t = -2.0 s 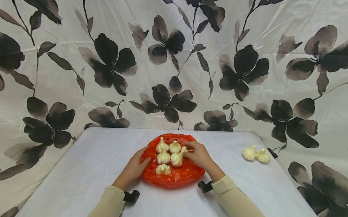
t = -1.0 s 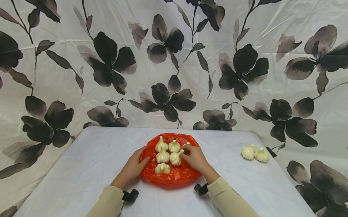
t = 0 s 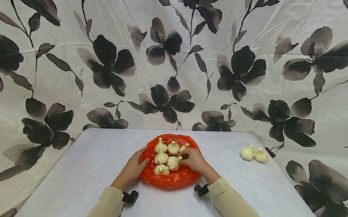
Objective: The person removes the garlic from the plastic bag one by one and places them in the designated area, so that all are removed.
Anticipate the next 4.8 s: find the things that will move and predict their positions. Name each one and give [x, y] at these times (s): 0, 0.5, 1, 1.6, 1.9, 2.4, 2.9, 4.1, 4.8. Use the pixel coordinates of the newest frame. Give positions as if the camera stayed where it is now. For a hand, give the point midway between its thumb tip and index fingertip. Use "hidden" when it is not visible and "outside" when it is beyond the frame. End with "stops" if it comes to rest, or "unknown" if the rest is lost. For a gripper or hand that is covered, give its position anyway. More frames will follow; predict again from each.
white garlic bulb: [173, 163] [174, 164] [178, 160] [184, 157] [187, 156] [192, 153] [198, 150] [222, 148] [240, 152]
right hand: [172, 158] [171, 157] [174, 150] [178, 147] [180, 146] [185, 143] [192, 141] [216, 139] [234, 142]

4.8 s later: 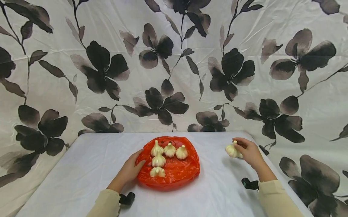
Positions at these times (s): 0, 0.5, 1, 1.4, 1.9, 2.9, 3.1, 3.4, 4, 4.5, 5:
white garlic bulb: [233, 150] [242, 153] [249, 155] [253, 157] [259, 160] [263, 160] stops
right hand: [228, 141] [237, 143] [244, 146] [248, 148] [254, 151] [261, 152] [262, 153] [264, 154] [265, 155] [265, 155] [261, 149]

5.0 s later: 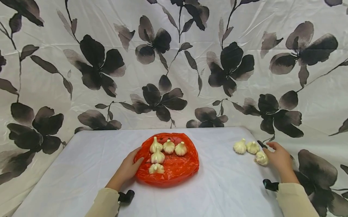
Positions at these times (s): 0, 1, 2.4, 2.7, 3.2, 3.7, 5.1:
right hand: [259, 145] [226, 137] [186, 143] [180, 146] [169, 153] [161, 161] [150, 170]

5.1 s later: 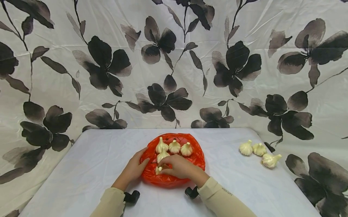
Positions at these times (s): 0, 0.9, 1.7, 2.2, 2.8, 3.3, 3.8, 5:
white garlic bulb: [162, 170] [168, 159] [189, 151] [201, 148] [212, 147] [221, 148] [231, 149] [248, 155]
right hand: [155, 169] [162, 153] [183, 143] [195, 139] [206, 139] [216, 140] [226, 141] [243, 146]

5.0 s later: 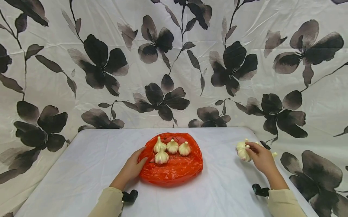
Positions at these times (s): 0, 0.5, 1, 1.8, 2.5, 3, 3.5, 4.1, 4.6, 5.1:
white garlic bulb: [245, 154] [249, 157] [250, 159] stops
right hand: [240, 145] [243, 148] [245, 151] [245, 150] [237, 147] [223, 143] [208, 142] [195, 141] [185, 142] [178, 143]

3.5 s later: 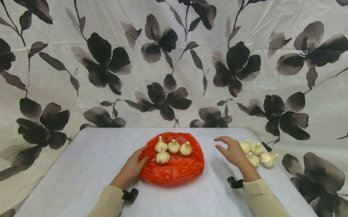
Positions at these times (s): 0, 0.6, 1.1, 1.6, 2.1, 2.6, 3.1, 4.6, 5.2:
white garlic bulb: [186, 149] [186, 149] [186, 149] [186, 149] [186, 150] [186, 150] [186, 150] [192, 145] [201, 143]
right hand: [210, 142] [197, 141] [187, 142] [179, 143] [179, 144] [181, 143] [181, 144] [188, 136] [198, 135]

